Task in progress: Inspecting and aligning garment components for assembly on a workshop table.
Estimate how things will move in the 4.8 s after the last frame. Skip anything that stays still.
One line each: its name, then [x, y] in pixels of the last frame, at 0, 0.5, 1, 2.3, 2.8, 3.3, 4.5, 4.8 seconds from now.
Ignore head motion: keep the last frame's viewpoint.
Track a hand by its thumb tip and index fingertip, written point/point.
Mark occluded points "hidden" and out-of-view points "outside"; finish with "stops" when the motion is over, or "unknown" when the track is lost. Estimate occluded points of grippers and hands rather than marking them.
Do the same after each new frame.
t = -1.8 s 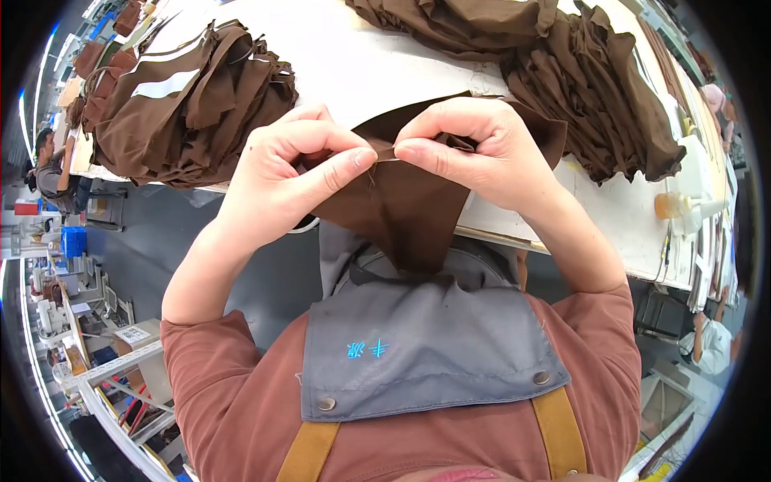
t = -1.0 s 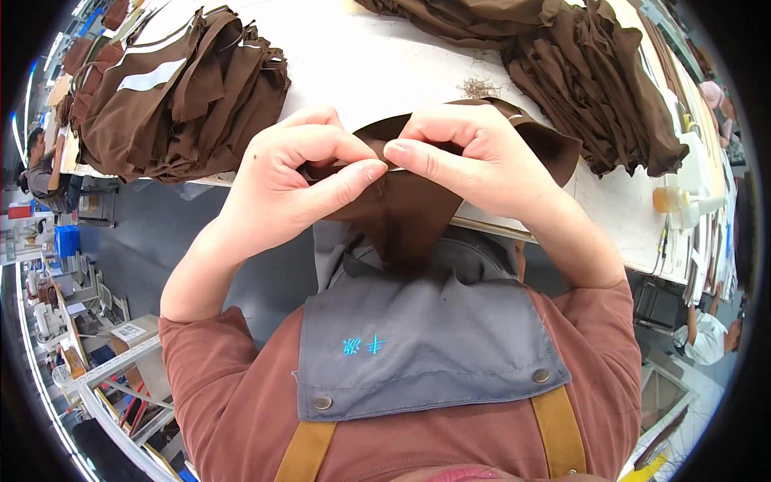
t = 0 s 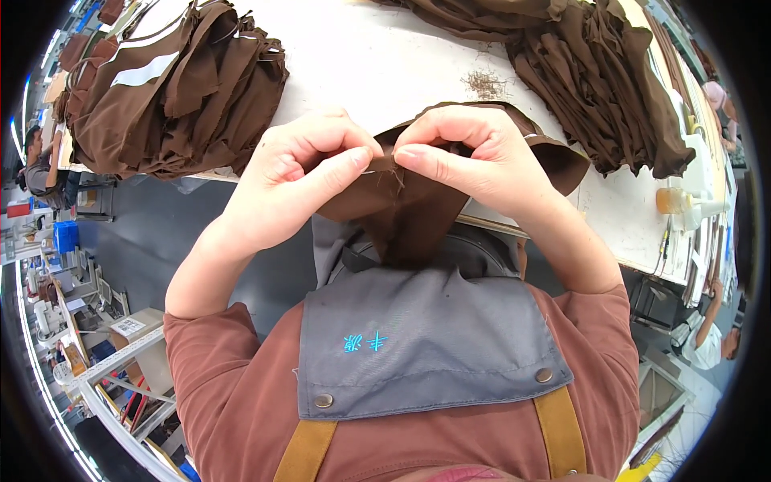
brown fabric lining with white tape: [412, 202] [414, 196] [412, 192] [169, 55] [117, 126] [107, 108] stops
brown fabric lining with white tape: [494, 8] [494, 8] [494, 8] [494, 8] [494, 8] outside [390, 110] [360, 130]
left hand: [363, 156]/[375, 162] [380, 165]/[376, 163] [354, 128]/[372, 158] unknown
right hand: [406, 158]/[401, 160] [415, 153]/[414, 159] [418, 146]/[412, 153] [513, 56]/[523, 30] [490, 41]/[494, 20] outside [403, 191]/[412, 180] [397, 103]/[375, 85]

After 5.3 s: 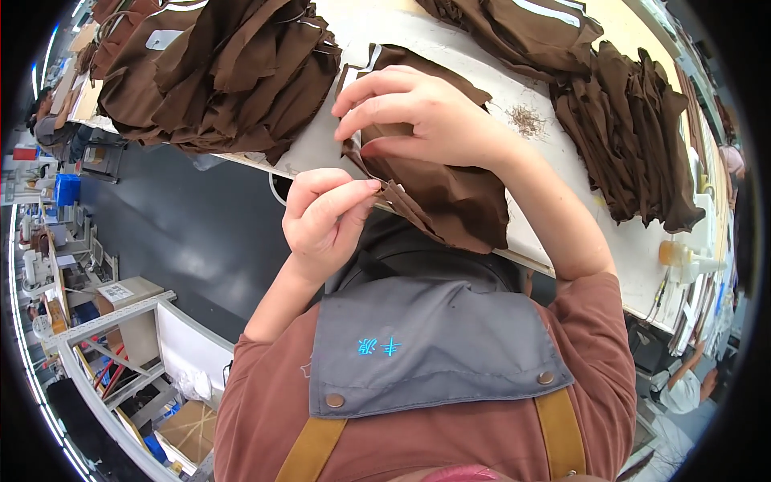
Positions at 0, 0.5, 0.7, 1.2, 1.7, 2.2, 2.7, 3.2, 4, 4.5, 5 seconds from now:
brown fabric lining with white tape: [434, 169] [433, 177] [427, 177] [433, 158] [449, 173] [448, 185] [453, 186] [459, 178] [458, 173] [446, 161] [557, 81]
left hand: [370, 193]/[370, 182] [376, 188]/[376, 182] [363, 186]/[364, 181] [374, 176]/[386, 160] [414, 183]/[410, 165] [419, 193]/[425, 182] [431, 195]/[428, 190] [436, 202]/[430, 200] [432, 206]/[431, 205] [399, 81]/[395, 120] outside
right hand: [372, 148]/[349, 140] [365, 156]/[349, 147] [389, 130]/[377, 119] [508, 168]/[483, 142] [447, 203]/[447, 168] [455, 201]/[458, 182] [469, 191]/[470, 192] [458, 201]/[459, 203] [459, 208]/[457, 207] [399, 272]/[412, 274] [390, 291]/[352, 285]

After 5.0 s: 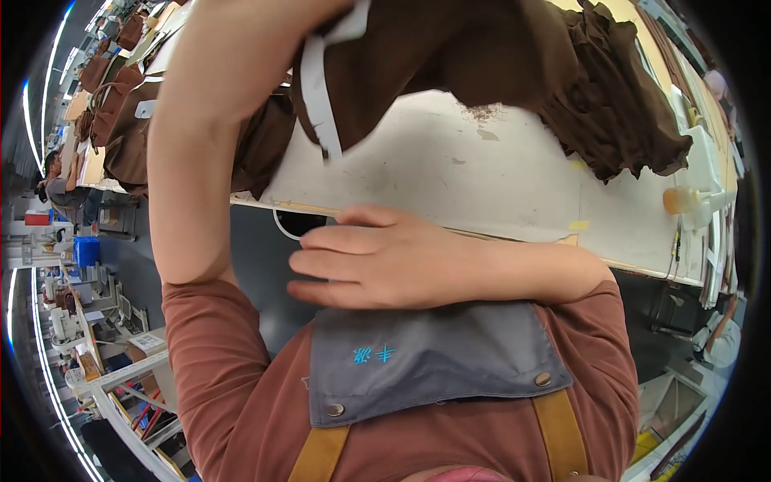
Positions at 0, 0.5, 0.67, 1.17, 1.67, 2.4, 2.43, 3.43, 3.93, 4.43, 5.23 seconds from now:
brown fabric lining with white tape: [422, 54] [427, 186] [395, 219] [373, 189] [384, 200] [387, 201] [387, 201] [402, 129] [189, 105] [183, 123] [163, 139]
left hand: outside [354, 174]/[377, 150] [331, 188]/[356, 165] [316, 149]/[316, 138] [347, 165]/[347, 165] [361, 164]/[360, 169] [360, 162]/[360, 169] [395, 139]/[348, 57] unknown
right hand: [346, 286]/[308, 283] [406, 171]/[345, 110] [381, 177]/[328, 112] [372, 154]/[395, 123] [380, 166]/[384, 160] [391, 165]/[388, 169] [392, 163]/[390, 169] [442, 54]/[432, 52] [478, 62]/[478, 34] [462, 121]/[459, 115] outside

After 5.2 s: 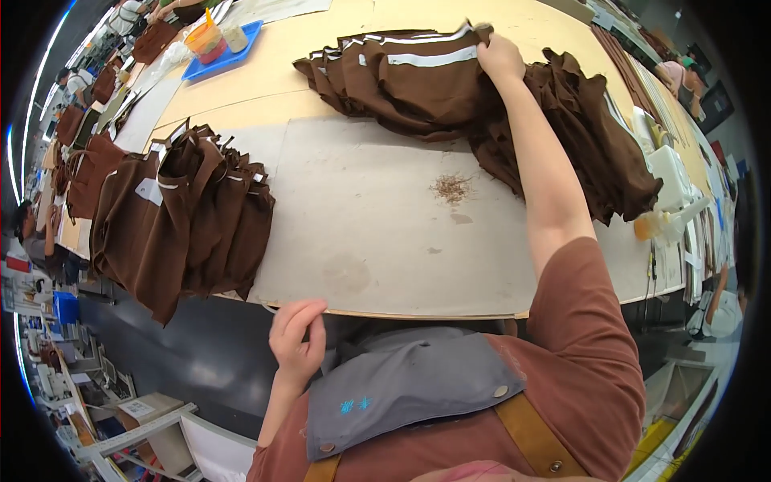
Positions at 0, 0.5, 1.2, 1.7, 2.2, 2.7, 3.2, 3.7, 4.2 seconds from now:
brown fabric lining with white tape: [434, 82] [350, 285] [331, 354] [317, 338] [347, 335] [344, 332] [349, 327] [356, 327] [363, 325]
left hand: [312, 314]/[317, 305] [320, 311]/[305, 286] [298, 355]/[300, 345] [298, 341]/[302, 326] [330, 338]/[336, 338] [328, 344]/[337, 341] [346, 350]/[346, 345] [327, 332]/[347, 337] [324, 321]/[345, 331]
right hand: [476, 45]/[488, 48] [366, 317]/[371, 317] [322, 356]/[272, 325] [348, 340]/[346, 323] [357, 336]/[358, 330] [372, 331]/[370, 325] [376, 335]/[372, 336] [384, 327]/[382, 333] [377, 324]/[379, 330]

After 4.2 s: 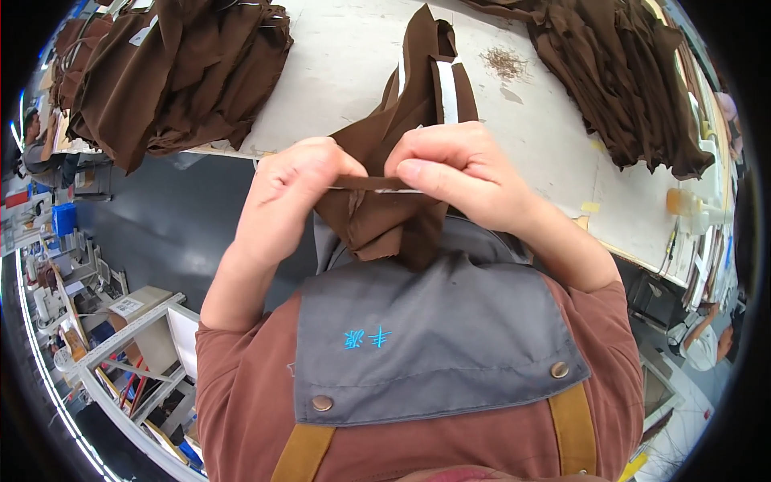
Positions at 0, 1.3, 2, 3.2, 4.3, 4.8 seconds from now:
brown fabric lining with white tape: [395, 157] [393, 95] [424, 133] [419, 167] [423, 170] [430, 170]
left hand: [334, 155]/[360, 177] outside [356, 60]/[396, 26] [391, 117]/[391, 121] [389, 121]/[401, 151] [394, 160]/[408, 166]
right hand: [408, 169]/[405, 183] [293, 269]/[272, 259] [444, 81]/outside [452, 108]/[434, 116] [448, 144]/[441, 155] [450, 157]/[440, 162]

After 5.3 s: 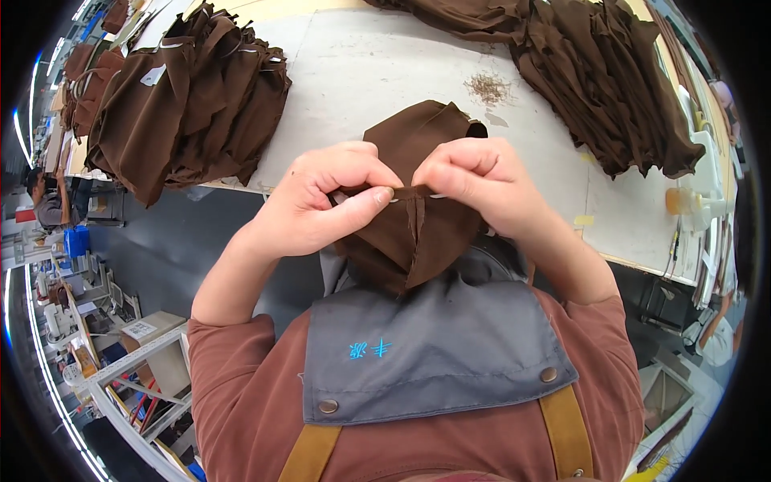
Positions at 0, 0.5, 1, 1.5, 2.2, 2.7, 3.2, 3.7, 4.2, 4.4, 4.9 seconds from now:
brown fabric lining with white tape: [412, 205] [411, 209] [305, 67] [120, 128] [120, 117] stops
brown fabric lining with white tape: [470, 10] [470, 10] [470, 10] [470, 10] outside [267, 60] [302, 186] [281, 255] [261, 225] [277, 233] [286, 234]
left hand: [378, 199]/[391, 200] [399, 187]/[399, 186] [179, 4]/outside [92, 88]/[81, 89] [72, 175]/[76, 149] [304, 171]/[279, 106] [316, 223]/[309, 206] [284, 242]/[288, 218] [269, 210]/[273, 192] [294, 221]/[301, 209] [316, 227]/[326, 229]
right hand: [429, 176]/[418, 192] [427, 185]/[427, 185] outside [492, 96]/[491, 79] outside [392, 187]/[402, 182] [379, 248]/[384, 243] [312, 246]/[246, 198] [320, 206]/[326, 186] [338, 210]/[342, 197] [356, 216]/[363, 218]

